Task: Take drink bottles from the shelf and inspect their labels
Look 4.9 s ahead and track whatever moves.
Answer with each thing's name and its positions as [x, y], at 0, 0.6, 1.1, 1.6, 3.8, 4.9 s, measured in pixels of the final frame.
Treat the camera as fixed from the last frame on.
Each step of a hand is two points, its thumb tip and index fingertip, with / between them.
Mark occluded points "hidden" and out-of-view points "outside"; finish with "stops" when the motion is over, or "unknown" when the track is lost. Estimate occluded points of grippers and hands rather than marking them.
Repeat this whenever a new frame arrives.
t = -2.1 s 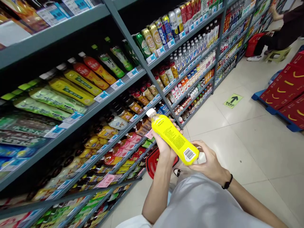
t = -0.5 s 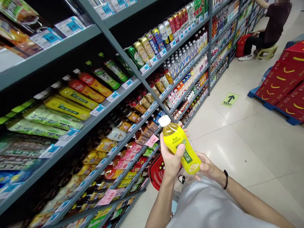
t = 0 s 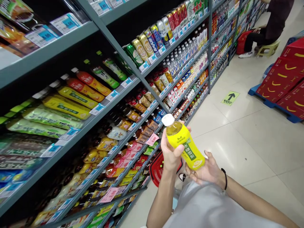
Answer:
yellow drink bottle with white cap: [184, 144] [180, 146] [180, 148] [179, 162] [169, 166] [169, 166]
left hand: [185, 145]/[177, 127] [177, 145]/[174, 130] [178, 145]/[175, 133] unknown
right hand: [202, 151]/[185, 166] [192, 165]/[192, 149] [192, 161]/[197, 148] [188, 169]/[184, 159] unknown

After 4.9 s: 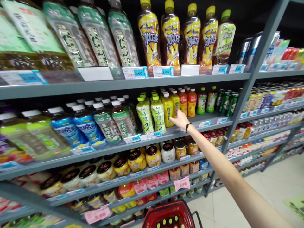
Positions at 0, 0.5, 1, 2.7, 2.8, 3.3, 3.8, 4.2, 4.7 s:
yellow drink bottle with white cap: [168, 110] [173, 109] [191, 186] outside outside outside outside outside outside
right hand: [170, 117]/[173, 110] [169, 116]/[173, 111] [193, 183]/[186, 179] unknown

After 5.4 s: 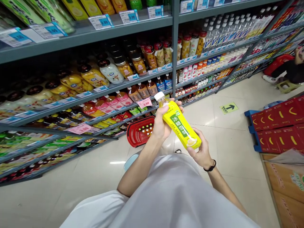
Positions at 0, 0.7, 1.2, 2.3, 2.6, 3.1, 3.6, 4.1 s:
left hand: [168, 106]/[174, 101] [170, 108]/[174, 102] [176, 110]/[179, 102] [180, 112]/[182, 108] [163, 109]/[179, 108] [170, 108]/[177, 105] [186, 117]/[183, 107] [188, 121]/[182, 108]
right hand: [186, 146]/[190, 129] [185, 142]/[184, 134] [185, 147]/[192, 132] [182, 147]/[186, 133] [182, 149]/[183, 133] [194, 142]/[179, 137] [184, 140]/[180, 129] [193, 137]/[182, 133]

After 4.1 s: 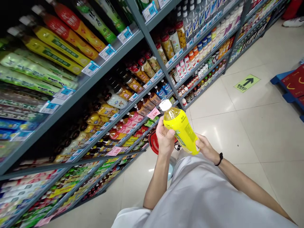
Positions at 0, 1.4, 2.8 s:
yellow drink bottle with white cap: [181, 129] [176, 138] [175, 135]
left hand: [174, 131]/[171, 116] [168, 136]/[162, 117] [163, 128]/[160, 117]
right hand: [194, 141]/[185, 137] [190, 138]/[179, 149] [188, 153]/[185, 138]

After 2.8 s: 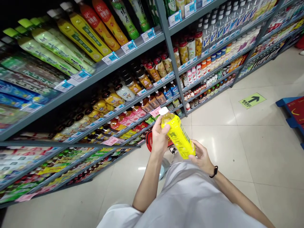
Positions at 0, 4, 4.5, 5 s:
green tea bottle with lime cap: [62, 49] [62, 49] [60, 39] [108, 100]
right hand: [188, 155]/[187, 141] [64, 61]/[71, 55] [57, 57]/[66, 49] [92, 101]/[107, 101]

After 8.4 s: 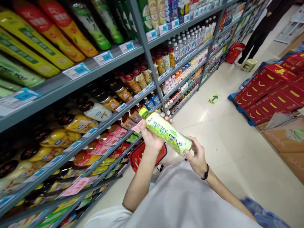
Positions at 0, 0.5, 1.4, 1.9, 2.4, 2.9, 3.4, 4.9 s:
green tea bottle with lime cap: [166, 132] [178, 138] [189, 137] [196, 133] [199, 132] [186, 134] [182, 135] [132, 140]
left hand: [144, 119]/[156, 113] [159, 125]/[166, 121] [171, 121]/[177, 120] [182, 116]/[186, 116] [186, 114]/[188, 116] [172, 119]/[175, 119] [167, 122]/[168, 118] [107, 131]/[115, 129]
right hand: [182, 150]/[183, 139] [193, 155]/[200, 141] [197, 155]/[204, 142] [203, 153]/[211, 139] [204, 153]/[210, 138] [194, 152]/[202, 137] [192, 155]/[196, 141] [149, 157]/[151, 142]

